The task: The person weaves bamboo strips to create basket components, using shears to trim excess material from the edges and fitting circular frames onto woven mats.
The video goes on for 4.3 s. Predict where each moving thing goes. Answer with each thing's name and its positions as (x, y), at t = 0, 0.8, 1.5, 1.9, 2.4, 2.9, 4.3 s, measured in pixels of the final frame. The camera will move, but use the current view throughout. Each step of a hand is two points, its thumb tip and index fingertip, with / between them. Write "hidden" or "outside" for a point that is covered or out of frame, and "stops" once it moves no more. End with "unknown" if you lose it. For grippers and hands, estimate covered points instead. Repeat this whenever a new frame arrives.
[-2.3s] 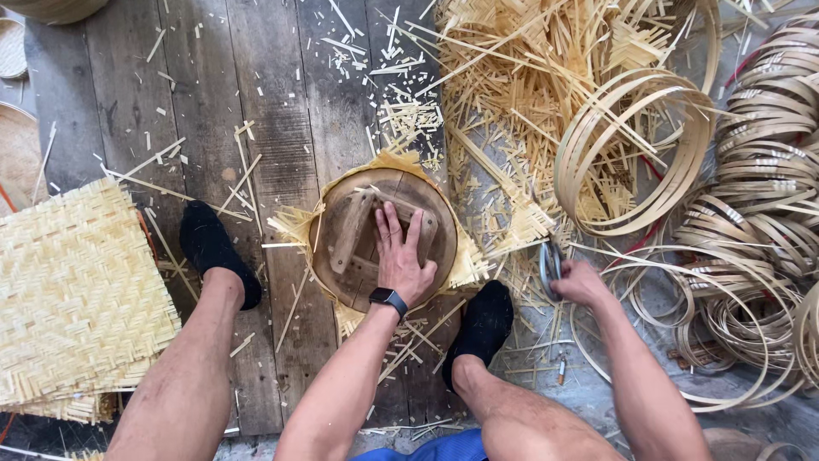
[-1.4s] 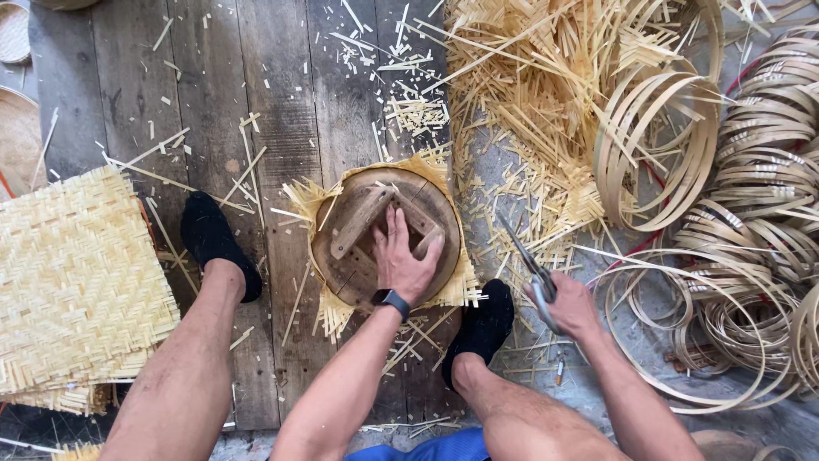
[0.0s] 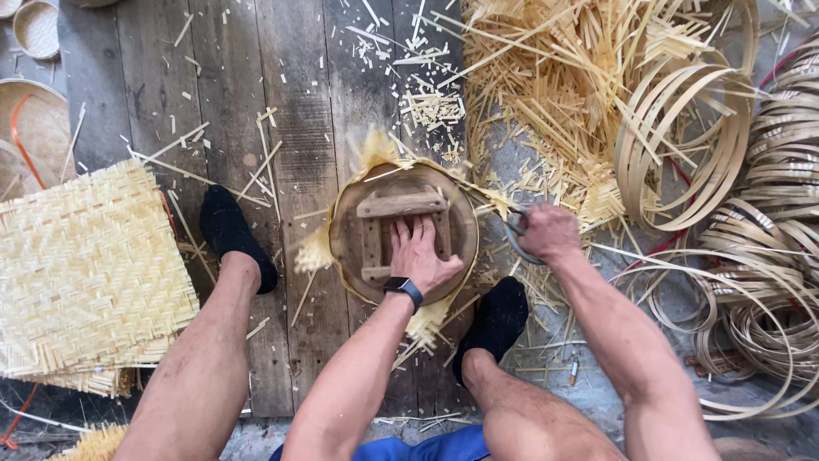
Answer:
large metal shears: (512, 223) (480, 207) (503, 214) (488, 210) (469, 201) (486, 216) (484, 199)
left hand: (456, 258)/(421, 212) (439, 288)/(432, 229) (431, 268)/(421, 236) (450, 256)/(413, 207) (440, 273)/(426, 213) (457, 225)/(398, 220) (449, 264)/(420, 209)
right hand: (509, 228)/(531, 228) (503, 211)/(514, 201) (527, 221)/(536, 225) (507, 216)/(519, 213) (488, 216)/(508, 197) (508, 229)/(514, 213) (510, 230)/(523, 209)

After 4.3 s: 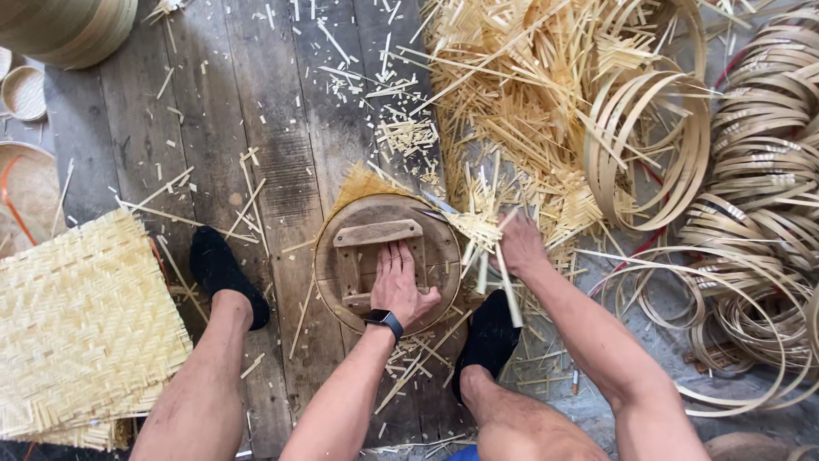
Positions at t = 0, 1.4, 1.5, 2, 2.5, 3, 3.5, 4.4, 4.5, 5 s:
large metal shears: (463, 222) (477, 223) (475, 225) (482, 220) (457, 212) (503, 211) stops
round wooden mold with square handle: (388, 262) (393, 271) (392, 270) (388, 272) (387, 279) (391, 273) (396, 273) (389, 268) (392, 266) (394, 243)
round woven bamboo tray: (388, 262) (393, 271) (392, 270) (389, 273) (388, 280) (391, 273) (397, 272) (388, 267) (391, 265) (392, 243)
left hand: (434, 290)/(399, 239) (400, 327)/(419, 272) (405, 323)/(420, 269) (389, 322)/(415, 284) (379, 318)/(415, 298) (405, 209)/(398, 210) (431, 214)/(422, 209) (332, 235)/(327, 234) (326, 259)/(319, 266) (338, 278)/(340, 284)
right hand: (493, 249)/(503, 226) (498, 234)/(514, 225) (498, 242)/(512, 221) (503, 231)/(516, 222) (486, 219)/(492, 223) (509, 250)/(536, 213) (458, 259)/(461, 265) (451, 272)/(456, 270) (453, 271)/(458, 268) (456, 254)/(463, 245)

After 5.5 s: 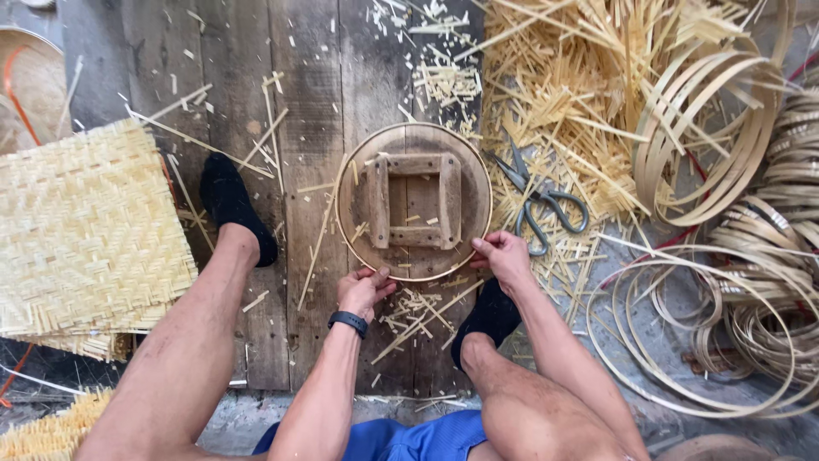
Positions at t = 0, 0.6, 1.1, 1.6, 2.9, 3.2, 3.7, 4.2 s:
round wooden mold with square handle: (413, 201) (441, 194) (531, 242) (480, 238) hidden hidden hidden (370, 193)
round woven bamboo tray: (413, 201) (419, 177) (387, 213) outside stops
square woven bamboo mat: (79, 233) (79, 233) (79, 233) (79, 233) (411, 195) (403, 195) (407, 194) (426, 207)
left hand: (384, 269)/(380, 269) (368, 243)/(362, 209) (355, 266)/(361, 264) (308, 178)/(285, 146) (347, 298)/(367, 268) (350, 255)/(341, 235) (329, 217)/(320, 213) (402, 265)/(395, 265)
right hand: (475, 240)/(479, 242) (438, 202)/(443, 174) (566, 270)/(561, 236) (533, 232)/(502, 212) (514, 200)/(491, 197) (482, 208)/(479, 205) (407, 243)/(413, 199) (397, 246)/(395, 214)

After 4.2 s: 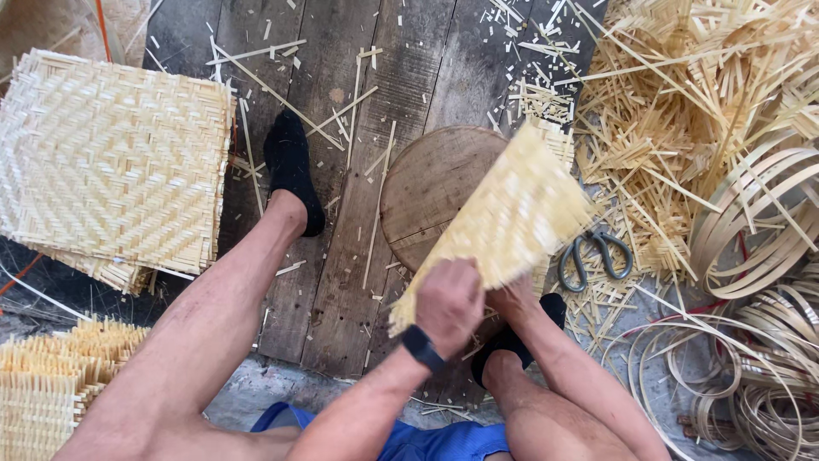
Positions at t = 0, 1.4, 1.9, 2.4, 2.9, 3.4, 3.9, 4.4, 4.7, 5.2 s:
square woven bamboo mat: (502, 224) (456, 215) (475, 199) stops
thin bamboo hoop: hidden outside (683, 326) (648, 244) (618, 300) (611, 261) (575, 227) (472, 206) (481, 198) (481, 195)
left hand: (479, 278)/(474, 277) (401, 212)/(357, 170) (671, 184)/(648, 201) (471, 148)/(474, 203) (502, 180)/(500, 221) (453, 183)/(462, 223) (417, 181)/(445, 186) (386, 196)/(382, 182) (396, 191)/(389, 177) (397, 189)/(390, 181)
right hand: (460, 255)/(467, 223) outside outside outside/(788, 343) outside/(779, 352) outside/(762, 323) (732, 265)/(724, 247) (560, 219)/(569, 211) (564, 212)/(572, 206) (564, 206)/(575, 200)

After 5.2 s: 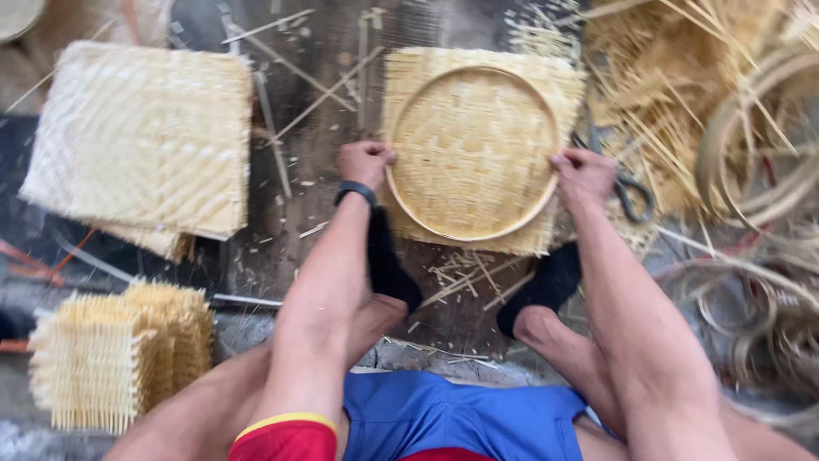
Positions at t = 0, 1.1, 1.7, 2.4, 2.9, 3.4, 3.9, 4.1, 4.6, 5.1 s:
square woven bamboo mat: (476, 150) (481, 137) (473, 165) (460, 187) (464, 186) (466, 190) (457, 191) (463, 181) (471, 189) (500, 162)
thin bamboo hoop: (473, 154) (481, 158) (474, 173) (459, 189) (463, 187) (466, 190) (457, 192) (463, 182) (471, 190) (502, 168)
left hand: (393, 154)/(387, 147) (443, 100)/(437, 79) (487, 85)/(489, 79) (486, 93)/(470, 108) (472, 83)/(469, 99) (409, 117)/(398, 152) (393, 129)/(383, 145) (372, 155)/(365, 165) (385, 152)/(384, 157) (385, 108)/(429, 128)
right hand: (555, 158)/(565, 152) (452, 221)/(471, 168) (485, 122)/(494, 91) (535, 121)/(523, 152) (559, 104)/(553, 116) (441, 90)/(457, 117) (595, 174)/(596, 181) (731, 232)/(741, 251) (564, 180)/(550, 192) (625, 159)/(584, 167)

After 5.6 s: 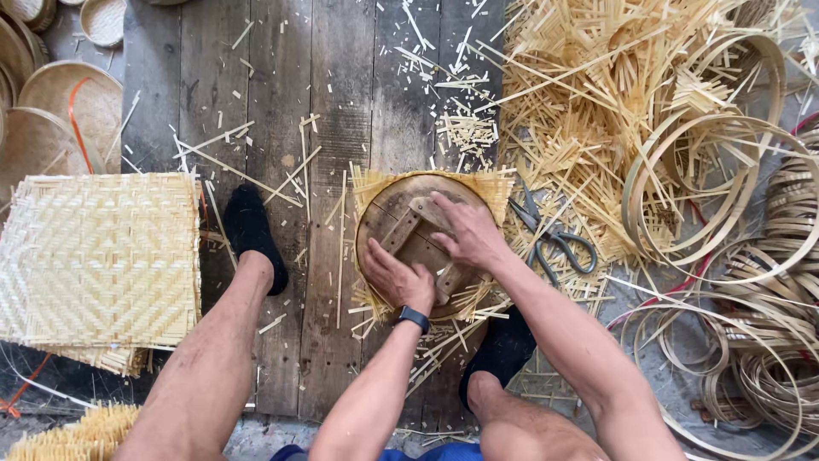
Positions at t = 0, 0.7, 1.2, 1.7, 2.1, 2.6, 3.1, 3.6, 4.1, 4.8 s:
large metal shears: (544, 233) (544, 233) (550, 256) (512, 247) (501, 226) (497, 226) (492, 219) (491, 215) (489, 218) (507, 233)
round wooden mold with square handle: (426, 246) (434, 261) (431, 251) (427, 246) (427, 246) (428, 247) (422, 249) (424, 250) (424, 254) (418, 253)
square woven bamboo mat: (427, 243) (434, 259) (433, 251) (429, 247) (428, 247) (428, 250) (421, 251) (422, 251) (422, 255) (415, 253)
thin bamboo hoop: (426, 246) (433, 261) (430, 251) (427, 246) (426, 246) (427, 248) (421, 251) stops
left hand: (414, 262)/(367, 239) (407, 270)/(386, 226) (467, 276)/(461, 222) (461, 276)/(462, 222) (459, 278)/(462, 227) (444, 290)/(466, 248) (469, 264)/(428, 222) (459, 285)/(440, 230) (444, 304)/(447, 242) (444, 275)/(420, 218)
right hand: (435, 232)/(436, 189) (532, 235)/(532, 225) (552, 288)/(562, 278) (514, 266)/(542, 259) (505, 234)/(538, 221) (507, 235)/(536, 228) (514, 235)/(532, 219) (513, 230)/(531, 231) (509, 229)/(527, 225) (514, 246)/(541, 235)

